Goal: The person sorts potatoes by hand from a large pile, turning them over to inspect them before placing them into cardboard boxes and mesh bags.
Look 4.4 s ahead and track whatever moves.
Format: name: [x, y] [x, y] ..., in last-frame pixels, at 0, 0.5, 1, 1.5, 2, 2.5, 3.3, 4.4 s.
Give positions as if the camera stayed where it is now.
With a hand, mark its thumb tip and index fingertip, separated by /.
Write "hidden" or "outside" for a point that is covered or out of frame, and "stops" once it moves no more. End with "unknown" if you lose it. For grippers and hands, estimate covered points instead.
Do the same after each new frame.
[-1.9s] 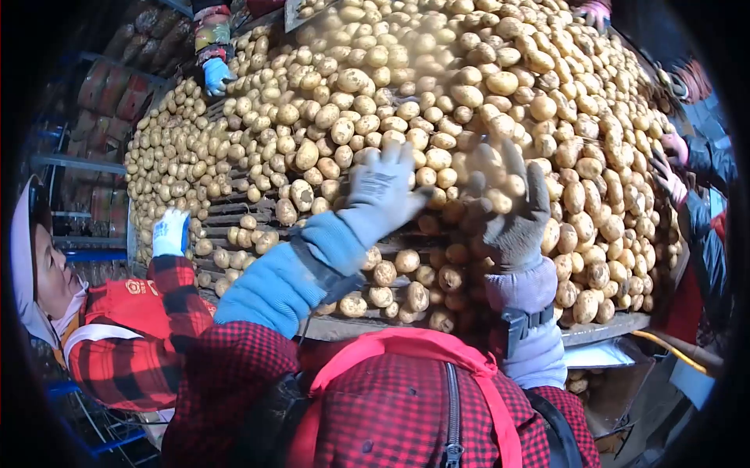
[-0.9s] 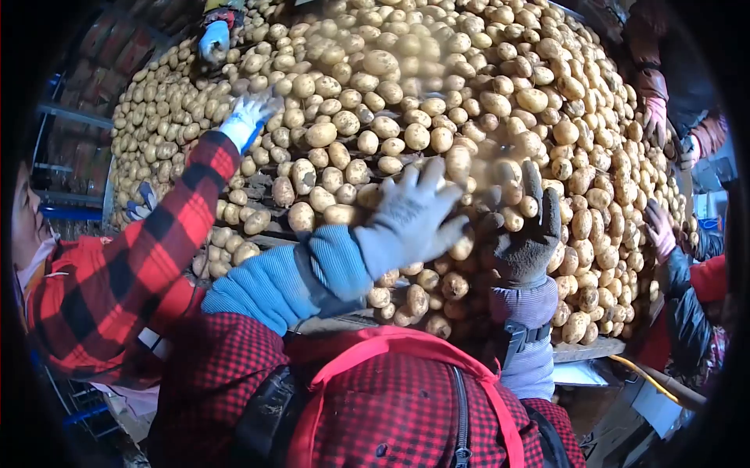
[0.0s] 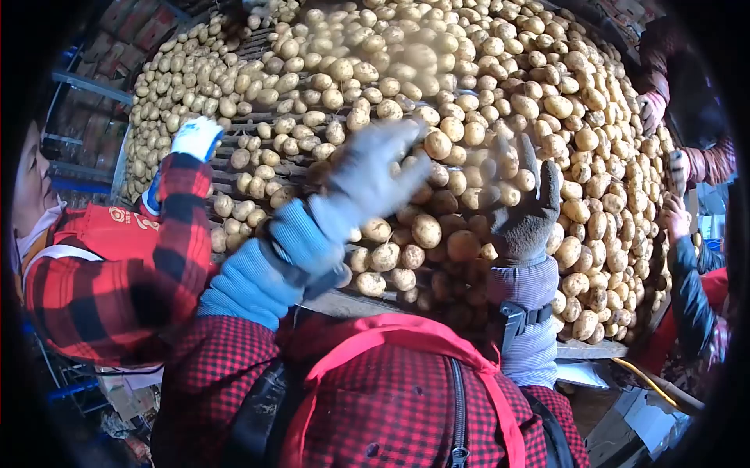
first handful of small potatoes: [510, 185] [512, 175] [511, 179] [511, 179] [510, 180] [513, 184] [466, 196] [493, 189]
left hand: [424, 167]/[419, 130] [387, 75]/[366, 51] [418, 118]/[400, 95] [437, 227]/[445, 193] [396, 181]/[375, 146] [305, 167]/[288, 139] [378, 168]/[366, 133] [371, 58]/[346, 46]
right hand: [488, 189]/[537, 150] [503, 181]/[528, 151] [490, 190]/[536, 153] [497, 173]/[515, 147] [499, 173]/[515, 145] [537, 173]/[523, 157] [487, 181]/[467, 156] [518, 175]/[482, 151]

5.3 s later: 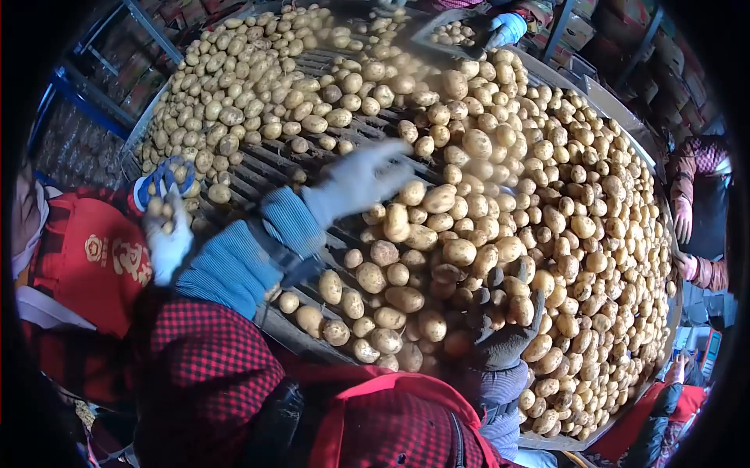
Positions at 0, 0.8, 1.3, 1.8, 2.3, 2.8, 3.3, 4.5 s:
left hand: [404, 171]/[404, 144] [311, 152]/[307, 140] [353, 154]/[354, 142] [341, 210]/[345, 202] [397, 187]/[402, 161] [401, 197]/[405, 176] [407, 195]/[419, 175] [533, 327]/[545, 282]
right hand: [541, 297]/[517, 263] [520, 299]/[518, 273] [503, 302]/[523, 279] [486, 298]/[506, 278] [535, 289]/[514, 259] [540, 297]/[517, 263] [540, 294]/[516, 263] [539, 310]/[539, 275]

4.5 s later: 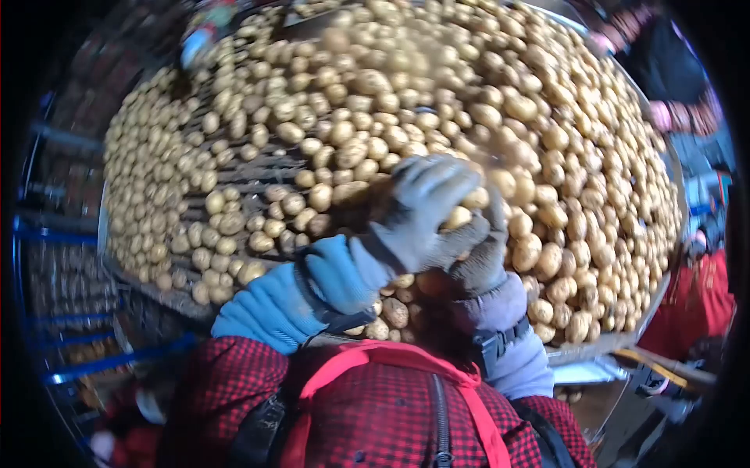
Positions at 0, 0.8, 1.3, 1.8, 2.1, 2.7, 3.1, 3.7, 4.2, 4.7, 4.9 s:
first handful of small potatoes: [463, 208] [463, 209] [535, 265] [539, 305] [534, 301] [496, 300] [518, 319] [541, 443] [570, 453] [584, 444] [602, 437]
left hand: [486, 231]/[477, 176] [322, 244]/[316, 218] [348, 282]/[351, 259] [389, 352]/[416, 346] [405, 345]/[424, 332] [514, 326]/[531, 277] [516, 364]/[542, 338] [522, 449]/[546, 453] [548, 457]/[564, 465] [569, 435]/[590, 437] [563, 389]/[591, 383]
right hand: [487, 210]/[471, 172] [457, 219]/[484, 174] [547, 266]/[545, 226] [566, 302]/[558, 262] [563, 310]/[545, 272] [481, 315]/[498, 253] [485, 332]/[516, 287] [548, 442]/[565, 423] [572, 454]/[586, 439] [584, 453]/[588, 447] [605, 443]/[604, 438]

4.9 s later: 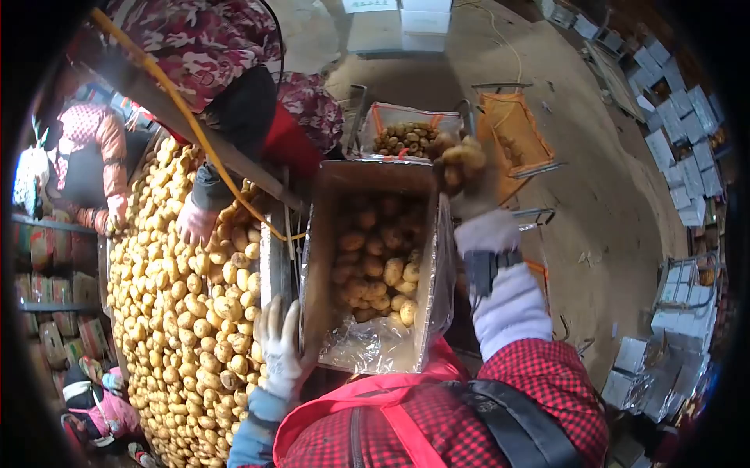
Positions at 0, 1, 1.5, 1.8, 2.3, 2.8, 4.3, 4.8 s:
left hand: [314, 336]/[296, 305] [278, 405]/[246, 387] [231, 450]/[203, 447] [225, 445]/[194, 436] [209, 420]/[179, 408] [208, 423]/[197, 416] [219, 461]/[207, 458] [211, 460]/[206, 460]
right hand: [473, 146]/[463, 153] [232, 343]/[225, 316] [250, 424]/[223, 406] [233, 409]/[210, 382] [192, 327]/[181, 300] [182, 413]/[171, 412] [188, 439]/[190, 438] [193, 440]/[186, 431]

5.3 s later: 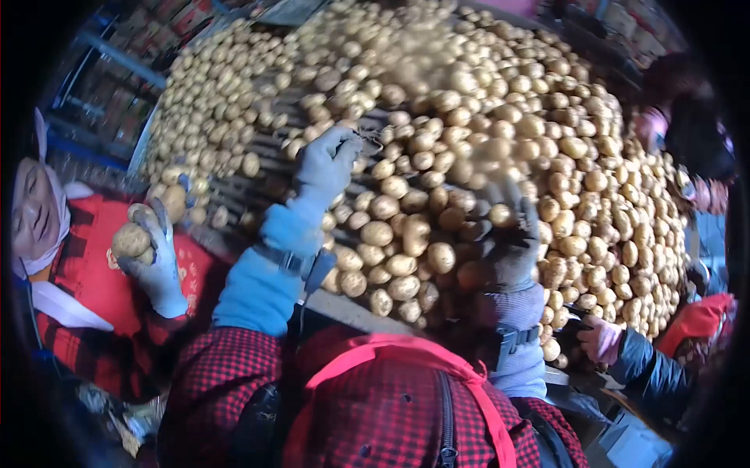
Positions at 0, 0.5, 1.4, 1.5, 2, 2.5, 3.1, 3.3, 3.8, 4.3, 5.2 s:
second handful of small potatoes: [500, 215] [491, 219] [445, 259] [445, 257] [464, 246] [472, 241] [424, 268] [452, 243] [510, 226] [504, 229] [491, 230]
left hand: [355, 147]/[355, 141] [282, 337]/[276, 330] [360, 211]/[363, 178] [390, 225]/[390, 179] [253, 189]/[238, 163] [252, 218]/[247, 200] [331, 209]/[328, 174] [420, 214]/[425, 158] [469, 145]/[477, 114] [315, 150]/[315, 126] [496, 227]/[502, 173]
right hand: [526, 201]/[507, 179] [500, 217]/[510, 185] [463, 224]/[440, 192] [464, 222]/[435, 197] [477, 229]/[471, 193] [480, 226]/[479, 197] [446, 216]/[405, 220] [494, 215]/[447, 193] [546, 212]/[516, 187] [539, 211]/[510, 192] [517, 211]/[490, 188]

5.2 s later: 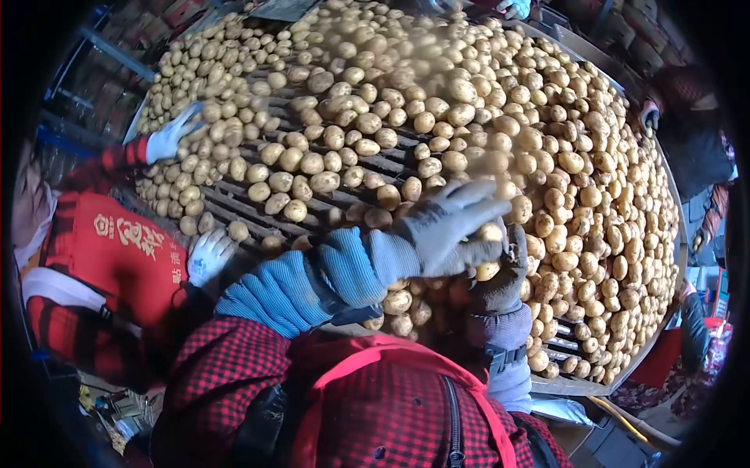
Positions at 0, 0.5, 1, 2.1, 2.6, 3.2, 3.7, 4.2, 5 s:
second handful of small potatoes: [487, 249] [495, 246] [500, 244] [496, 248] [500, 250] [498, 251] [414, 267] [439, 235] [452, 225]
left hand: [495, 250]/[503, 195] [286, 222]/[277, 188] [267, 245]/[261, 220] [410, 314]/[431, 289] [334, 263]/[339, 238] [319, 228]/[328, 216] [393, 234]/[394, 194] [307, 118]/[296, 93] [355, 221]/[343, 189]
right hand: [515, 232]/[488, 206] [522, 234]/[497, 207] [512, 240]/[513, 217] [519, 236]/[514, 208] [494, 252]/[522, 216] [513, 237]/[506, 211] [449, 233]/[413, 212] [466, 206]/[430, 183] [486, 204]/[448, 182]

